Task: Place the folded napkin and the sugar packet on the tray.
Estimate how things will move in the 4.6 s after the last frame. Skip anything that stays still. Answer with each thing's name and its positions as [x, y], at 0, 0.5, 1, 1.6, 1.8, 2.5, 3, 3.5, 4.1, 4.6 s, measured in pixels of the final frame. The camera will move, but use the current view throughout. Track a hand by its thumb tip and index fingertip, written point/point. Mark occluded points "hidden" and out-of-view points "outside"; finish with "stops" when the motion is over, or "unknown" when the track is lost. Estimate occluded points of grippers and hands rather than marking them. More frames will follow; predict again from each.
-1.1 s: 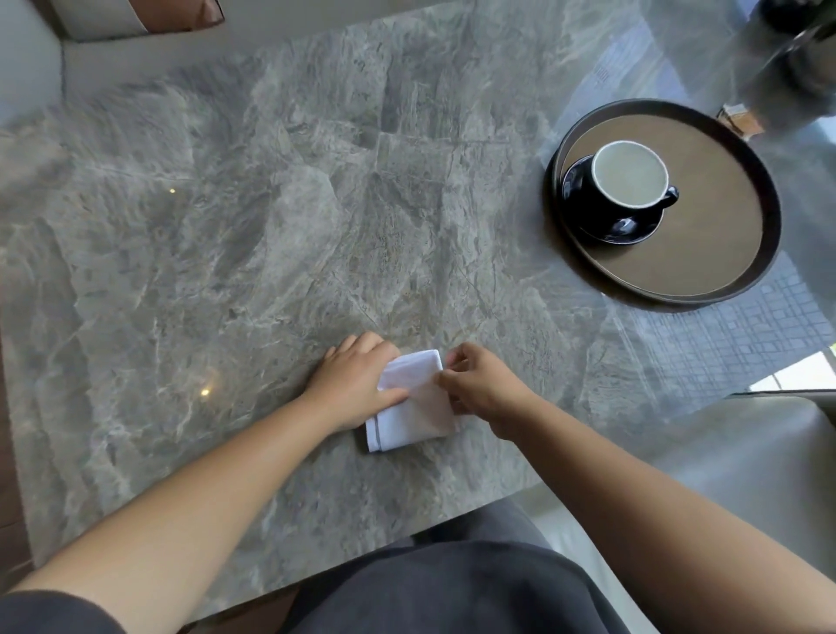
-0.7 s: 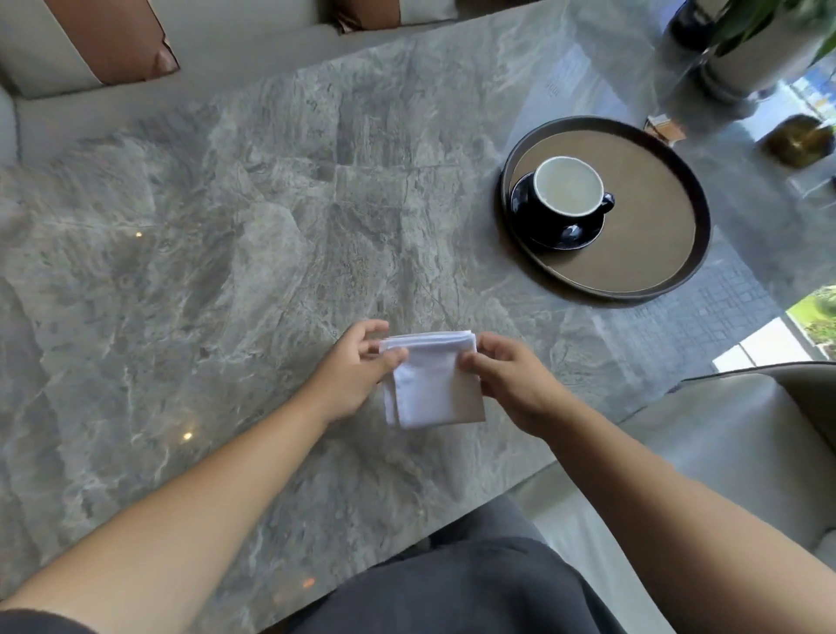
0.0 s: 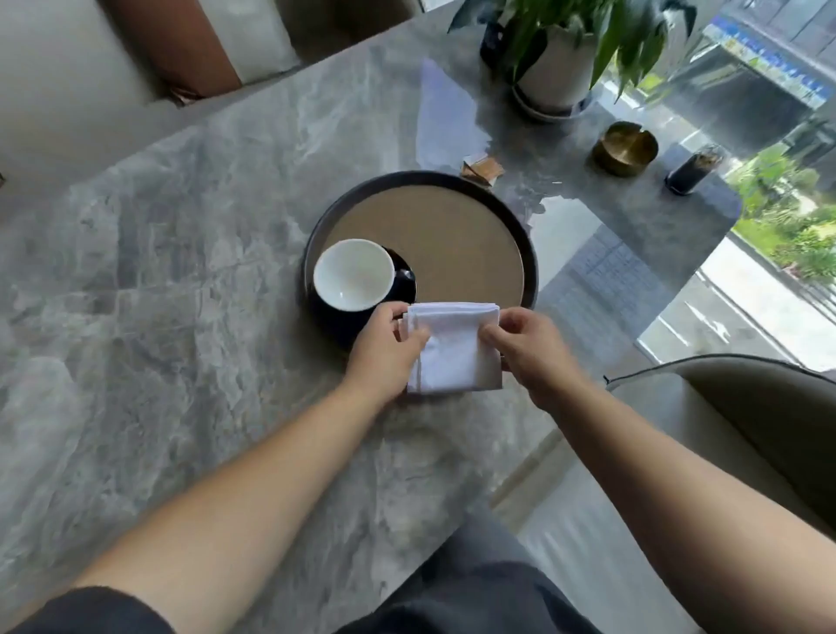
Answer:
white folded napkin: [453, 348] [478, 312] [477, 310] [479, 314] [484, 311] stops
orange and white sugar packets: [482, 170] [482, 170] [482, 170] [482, 170] [482, 170] [482, 170] [474, 172] [486, 174] [466, 244] [479, 241]
left hand: [426, 328]/[414, 312] [450, 297]/[438, 291] [452, 307]/[437, 274] [478, 333]/[462, 295] [482, 328]/[462, 295] [484, 316]/[482, 294] [480, 321]/[482, 291] [482, 320]/[481, 293] [480, 329]/[482, 296] [475, 325]/[467, 288]
right hand: [484, 333]/[480, 334] [504, 290]/[515, 274] [496, 292]/[506, 282] [495, 301]/[504, 287] [508, 292]/[513, 275] [514, 181]/[513, 185] [475, 174]/[490, 168] [489, 175]/[492, 162] [488, 238]/[491, 225] [496, 237]/[503, 236]

